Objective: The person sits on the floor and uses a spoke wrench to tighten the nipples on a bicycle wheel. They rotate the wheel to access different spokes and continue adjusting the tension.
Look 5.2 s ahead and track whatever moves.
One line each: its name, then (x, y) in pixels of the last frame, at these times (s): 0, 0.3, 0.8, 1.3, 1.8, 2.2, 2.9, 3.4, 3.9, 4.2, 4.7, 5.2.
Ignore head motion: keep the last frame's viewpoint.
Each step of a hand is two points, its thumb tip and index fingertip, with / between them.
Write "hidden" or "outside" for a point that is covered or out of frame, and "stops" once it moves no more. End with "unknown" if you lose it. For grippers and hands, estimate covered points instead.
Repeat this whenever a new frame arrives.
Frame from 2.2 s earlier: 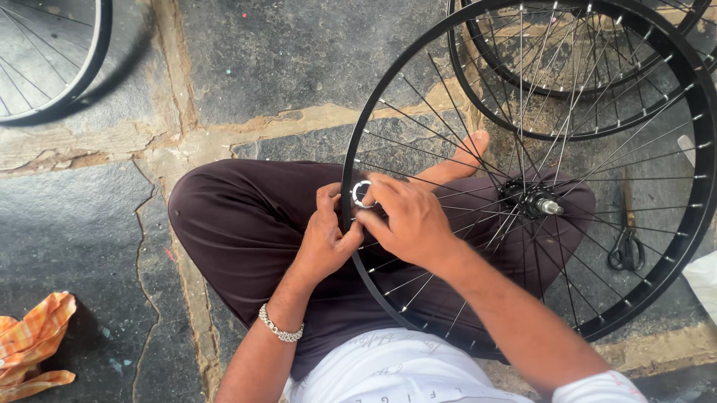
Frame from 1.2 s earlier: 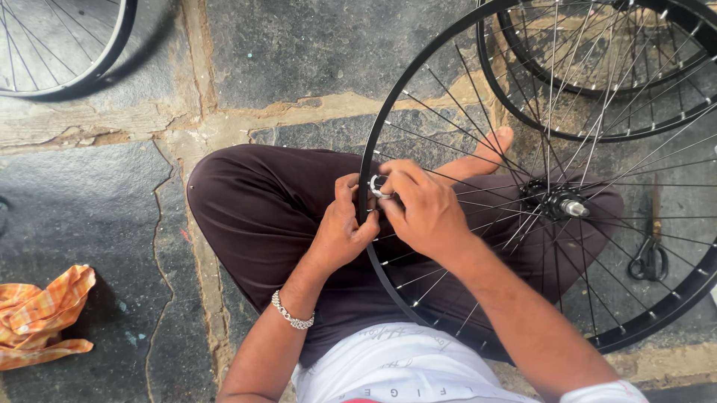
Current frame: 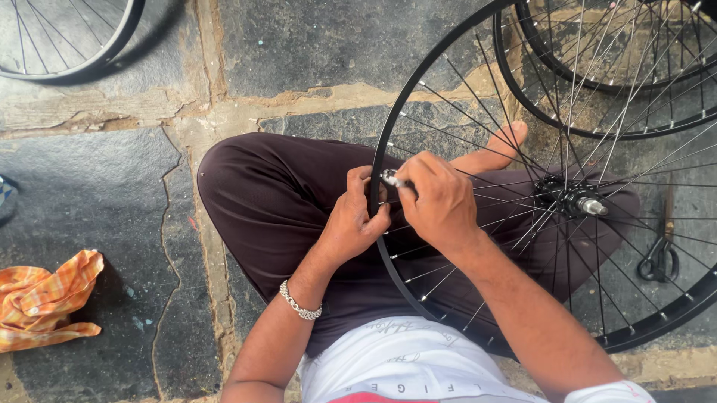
black spoked bicycle wheel: (568, 197) (570, 198) (570, 200) (567, 198) (568, 199) (566, 198) (564, 200) (562, 197) (565, 209) (543, 218) (509, 206) (545, 213)
round silver spoke wrench: (393, 179) (395, 177) (394, 180) (398, 176) (396, 179) (395, 179) (395, 181) (392, 178) (399, 174) (398, 172) (381, 189) (378, 183)
left hand: (386, 205)/(375, 170) (387, 207)/(374, 177) (389, 205)/(376, 175) (389, 205)/(377, 176) (388, 208)/(377, 177) (387, 206)/(375, 176) (385, 208)/(375, 177) (384, 207)/(372, 177) (388, 205)/(377, 168) (384, 205)/(373, 167) (362, 190)/(370, 158) (363, 183)/(372, 149)
right hand: (398, 183)/(405, 178) (391, 191)/(403, 183) (398, 182)/(411, 179) (392, 185)/(408, 169) (396, 191)/(405, 183) (389, 189)/(402, 173) (388, 187)/(391, 178) (389, 183)/(398, 169) (396, 178)/(405, 166) (396, 180)/(404, 168) (386, 190)/(389, 175) (381, 187)/(381, 173)

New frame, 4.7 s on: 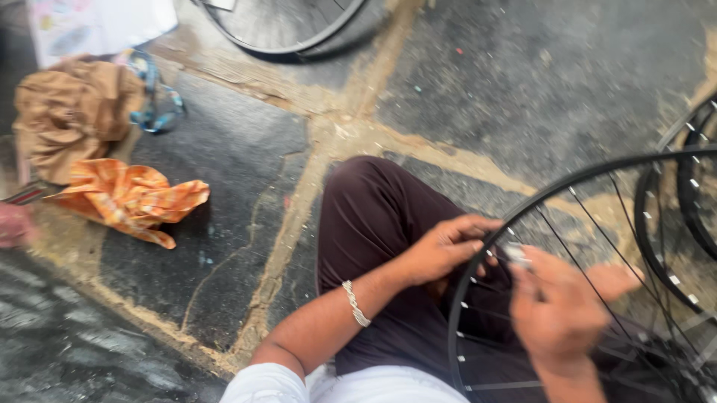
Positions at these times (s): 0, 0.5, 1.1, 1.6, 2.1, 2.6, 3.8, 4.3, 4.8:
black spoked bicycle wheel: (639, 336) (681, 362) (681, 357) (682, 356) (653, 341) (633, 318) (651, 326) (692, 358) (694, 359)
left hand: (481, 247)/(501, 224) (486, 242)/(504, 217) (488, 239)/(505, 212) (488, 238)/(505, 212) (494, 239)/(511, 213) (491, 241)/(503, 204) (491, 244)/(491, 233) stops
right hand: (521, 258)/(531, 247) (512, 254)/(518, 242) (510, 253)/(511, 239) (509, 257)/(511, 245) (508, 255)/(528, 238) (504, 256)/(523, 239) (502, 258)/(520, 249) stops

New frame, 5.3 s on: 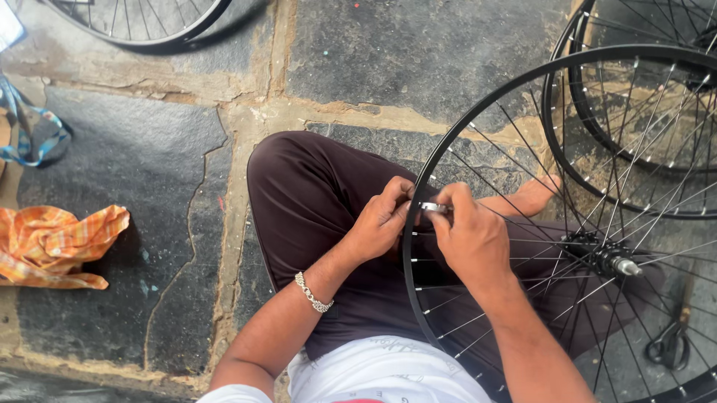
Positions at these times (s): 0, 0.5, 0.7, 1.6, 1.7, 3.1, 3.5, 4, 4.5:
black spoked bicycle wheel: (598, 253) (602, 252) (603, 255) (605, 254) (607, 255) (618, 263) (618, 269) (608, 256) (598, 255)
round silver spoke wrench: (435, 208) (451, 188) (454, 188) (445, 184) (445, 183) (460, 172) (482, 164) (481, 152) (482, 147)
left hand: (412, 203)/(413, 196) (423, 231)/(425, 169) (422, 230)/(425, 167) (424, 232)/(425, 169) (423, 232)/(424, 170) (433, 220)/(443, 151) (443, 211)/(463, 143) (438, 207)/(445, 151) (424, 180)/(433, 175)
right hand: (433, 211)/(444, 201) (443, 188)/(459, 162) (441, 192)/(460, 164) (444, 189)/(456, 171) (445, 190)/(455, 174) (457, 181)/(482, 159) (483, 170)/(495, 161) (486, 161)/(495, 151) (483, 158)/(493, 150)

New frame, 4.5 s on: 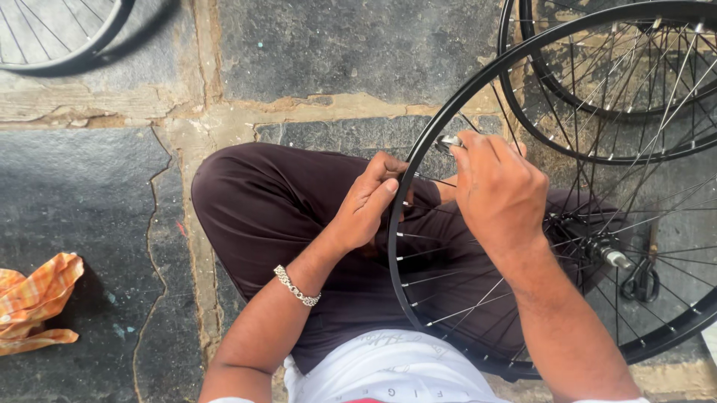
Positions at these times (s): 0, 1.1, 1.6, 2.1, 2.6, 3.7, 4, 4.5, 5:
black spoked bicycle wheel: (586, 240) (568, 223) (473, 150) (476, 145) (478, 137) (481, 138) (481, 140) stops
round silver spoke wrench: (453, 141) (406, 179) (447, 152) (454, 147) (455, 142) (455, 148) (456, 145) (453, 148) (459, 156)
left hand: (398, 183)/(406, 175) (392, 173)/(392, 163) (410, 172)/(412, 163) (419, 175)/(420, 166) (420, 171)/(421, 156) stops
right hand: (455, 154)/(464, 143) (416, 197)/(418, 191) (444, 161)/(443, 144) (447, 158)/(445, 139) (453, 159)/(456, 129) (455, 145)/(460, 139) (449, 158)/(462, 134) (449, 153)/(460, 132) (450, 162)/(458, 145)

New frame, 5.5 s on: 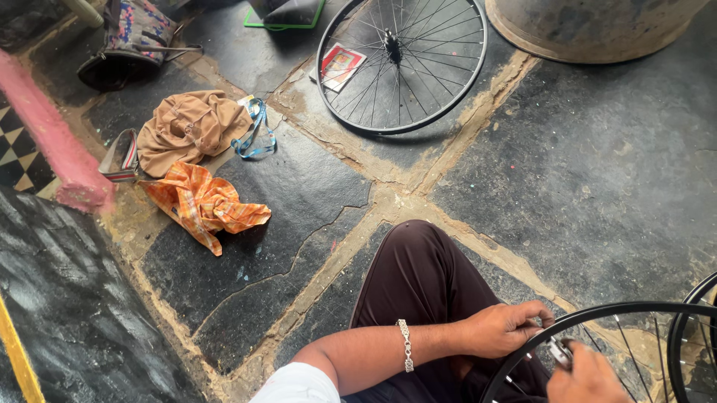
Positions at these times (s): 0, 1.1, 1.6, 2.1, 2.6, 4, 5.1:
right hand: (564, 359)/(574, 344) (554, 360)/(569, 344) (562, 347)/(563, 361) (556, 352)/(568, 350) (559, 358)/(570, 350) (546, 360)/(575, 337) (558, 358)/(563, 344)

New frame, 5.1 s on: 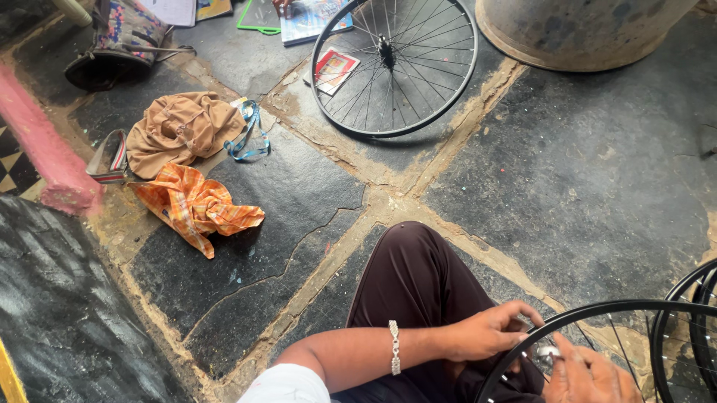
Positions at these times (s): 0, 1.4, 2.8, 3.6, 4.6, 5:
black spoked bicycle wheel: (625, 358) outside outside outside outside outside
left hand: (527, 338)/(535, 325) (527, 337)/(544, 336) (522, 338)/(540, 334) (532, 324)/(546, 314) (534, 315)/(546, 313) (526, 330)/(525, 331)
right hand: (557, 357)/(562, 343) (552, 348)/(551, 335) (533, 350)/(544, 350) (545, 355)/(547, 351) (549, 353)/(556, 365) (557, 353)/(562, 360)

